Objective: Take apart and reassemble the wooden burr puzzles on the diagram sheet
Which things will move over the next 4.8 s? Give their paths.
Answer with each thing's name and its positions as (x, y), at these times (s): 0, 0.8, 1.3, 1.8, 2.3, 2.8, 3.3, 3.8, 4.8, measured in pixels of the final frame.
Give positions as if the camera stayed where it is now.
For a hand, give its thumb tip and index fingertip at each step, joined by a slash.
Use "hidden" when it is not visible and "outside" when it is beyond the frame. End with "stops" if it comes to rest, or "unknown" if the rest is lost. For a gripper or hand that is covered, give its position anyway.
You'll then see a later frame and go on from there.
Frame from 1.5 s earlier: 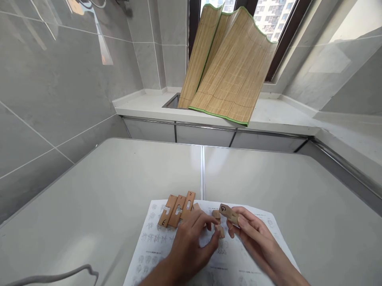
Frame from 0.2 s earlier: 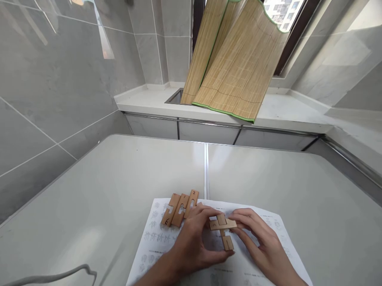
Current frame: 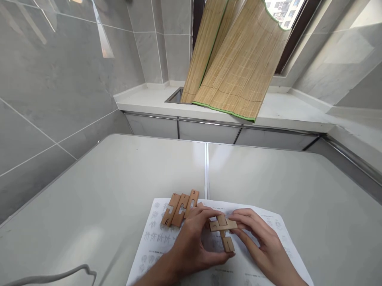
light wooden notched block: (226, 236) (214, 219) (215, 219) (213, 217) (221, 229) (223, 232) (224, 233) (227, 237) (229, 238)
light wooden block marked 3: (223, 226) (211, 210) (211, 210) (210, 208) (218, 220) (220, 222) (220, 224) stops
light wooden block marked 2: hidden hidden (229, 220) (229, 218) (229, 227) (232, 233) (234, 231) stops
left hand: (230, 256)/(223, 217) (221, 230)/(210, 204) (220, 229)/(209, 203) (221, 230)/(209, 202) (233, 249)/(219, 211) (227, 243)/(220, 214) (236, 258)/(220, 215) (219, 232)/(224, 213) (236, 258)/(227, 214)
right hand: (237, 228)/(229, 222) (221, 245)/(208, 235) (232, 224)/(227, 219) (240, 215)/(230, 217) (236, 222)/(223, 218) (234, 228)/(222, 209) (237, 221)/(221, 213) (238, 218)/(222, 216) (243, 220)/(224, 217)

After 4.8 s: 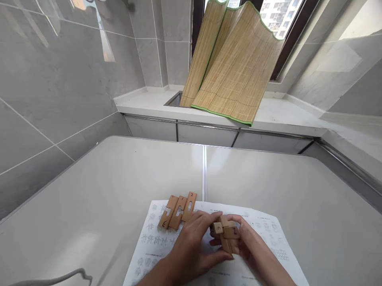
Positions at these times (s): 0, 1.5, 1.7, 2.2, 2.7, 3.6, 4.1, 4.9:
light wooden notched block: (226, 240) (265, 211) stops
light wooden block marked 3: (218, 228) (260, 208) (260, 207) (267, 206) stops
light wooden block marked 2: (231, 231) (262, 204) stops
brown wooden slat with closed slot: (189, 206) (187, 210) (187, 212) (190, 212) (189, 211) (226, 238) (225, 232) (232, 227)
brown wooden slat with C-shaped notch: (178, 212) (177, 218) (178, 216) (180, 214) (180, 215) (214, 237) (209, 237) (209, 237)
brown notched wooden slat marked 3: (168, 212) hidden hidden hidden hidden hidden (194, 218) (215, 227)
left hand: (233, 260)/(224, 215) (194, 240)/(197, 197) (194, 234)/(198, 198) (192, 240)/(193, 195) (193, 230)/(192, 194) (225, 260)/(223, 210) (197, 230)/(191, 214) (209, 219)/(201, 232)
right hand: (240, 221)/(222, 219) (271, 202)/(277, 214) (271, 202)/(277, 215) (280, 200)/(279, 200) (235, 234)/(230, 232) (226, 235)/(224, 213) (225, 245)/(223, 212) (236, 253)/(236, 216)

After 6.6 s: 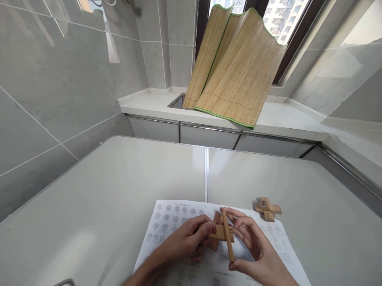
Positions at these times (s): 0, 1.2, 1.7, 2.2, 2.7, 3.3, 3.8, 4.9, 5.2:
brown wooden slat with closed slot: (228, 236) (223, 242) (212, 211) (212, 217) (221, 235) (221, 236) (220, 236) (220, 238) (221, 239)
brown wooden slat with C-shaped notch: (214, 239) (214, 239) (214, 239) (235, 216) (235, 228) (236, 229) (236, 231) (227, 238) (227, 238)
brown notched wooden slat marked 3: (220, 233) (226, 240) (208, 211) (210, 217) (215, 229) (218, 231) (217, 230) (214, 229) (214, 227)
left hand: (216, 224)/(210, 237) (221, 231)/(217, 243) (209, 212)/(210, 216) (207, 210)/(208, 222) (215, 225)/(216, 238) (215, 224)/(215, 239) (215, 223)/(212, 237) (214, 224)/(222, 222) (215, 226)/(216, 236)
right hand: (227, 264)/(235, 234) (224, 264)/(226, 237) (218, 253)/(217, 216) (233, 225)/(238, 205) (238, 244)/(236, 214) (242, 243)/(233, 213) (244, 244)/(231, 214) (231, 252)/(223, 220) (235, 250)/(224, 221)

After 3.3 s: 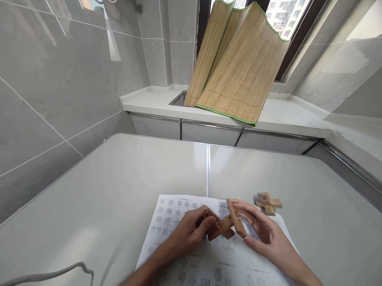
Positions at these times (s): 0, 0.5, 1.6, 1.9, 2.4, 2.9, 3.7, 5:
brown wooden slat with C-shaped notch: (236, 218) (235, 219) (228, 226) (227, 226) (226, 222) (226, 225) (224, 235) (227, 234)
brown notched wooden slat marked 3: (218, 222) (217, 222) (214, 221) (215, 219) (212, 218) (213, 219) (218, 220) (223, 220)
left hand: (216, 216)/(215, 230) (216, 215)/(212, 229) (215, 216)/(223, 215) (216, 217)/(217, 227) (216, 217)/(213, 228) (217, 219)/(215, 231) (214, 219)/(221, 205) (217, 217)/(226, 209)
right hand: (242, 233)/(233, 207) (244, 234)/(231, 207) (231, 242)/(224, 213) (235, 240)/(224, 214) (234, 235)/(223, 208) (233, 239)/(221, 213) (226, 247)/(223, 216) (229, 244)/(232, 216)

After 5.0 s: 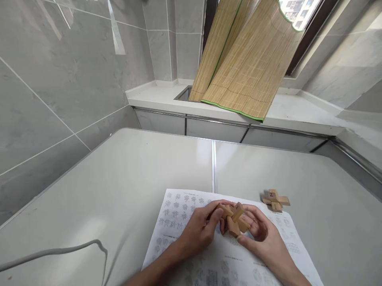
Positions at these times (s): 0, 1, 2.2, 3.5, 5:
brown wooden slat with closed slot: (234, 217) (247, 202) (250, 195) stops
brown wooden slat with C-shaped notch: (234, 226) (244, 210) (248, 198) stops
brown notched wooden slat marked 3: (230, 214) (249, 199) (248, 193) stops
left hand: (224, 210)/(233, 203) (214, 205)/(220, 211) (158, 159)/(162, 162) (165, 165)/(154, 170) (167, 166)/(161, 167)
right hand: (235, 236)/(238, 210) (245, 211)/(254, 195) (247, 224)/(244, 233) (232, 223)/(232, 232) (230, 224)/(229, 234)

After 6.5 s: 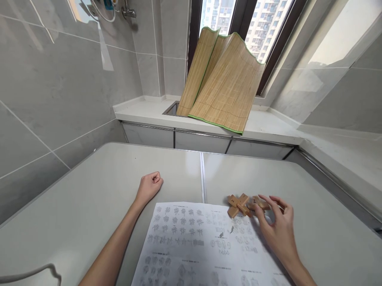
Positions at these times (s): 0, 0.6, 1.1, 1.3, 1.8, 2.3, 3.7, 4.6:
light wooden notched block: (260, 205) (263, 204) (257, 215) (236, 229) (222, 227) (224, 235) (231, 229) (226, 231)
light wooden block marked 3: (263, 203) (260, 199) (259, 216) (238, 226) (217, 228) (219, 234) (227, 223) (228, 223)
light wooden block marked 2: (256, 201) (266, 199) (253, 208) (231, 223) (228, 227) (231, 233) (237, 230) (235, 234)
left hand: (159, 182)/(153, 184) (159, 181)/(152, 184) (193, 194)/(184, 201) (231, 247)/(220, 207) (225, 241)/(225, 212) (232, 251)/(228, 223) (236, 259)/(229, 206) (232, 258)/(228, 226)
right hand: (256, 207)/(258, 198) (268, 203)/(270, 199) (268, 214)/(263, 208) (248, 229)/(244, 221) (236, 234)/(235, 225) (232, 238)/(231, 242) (239, 224)/(246, 250) (241, 232)/(241, 255)

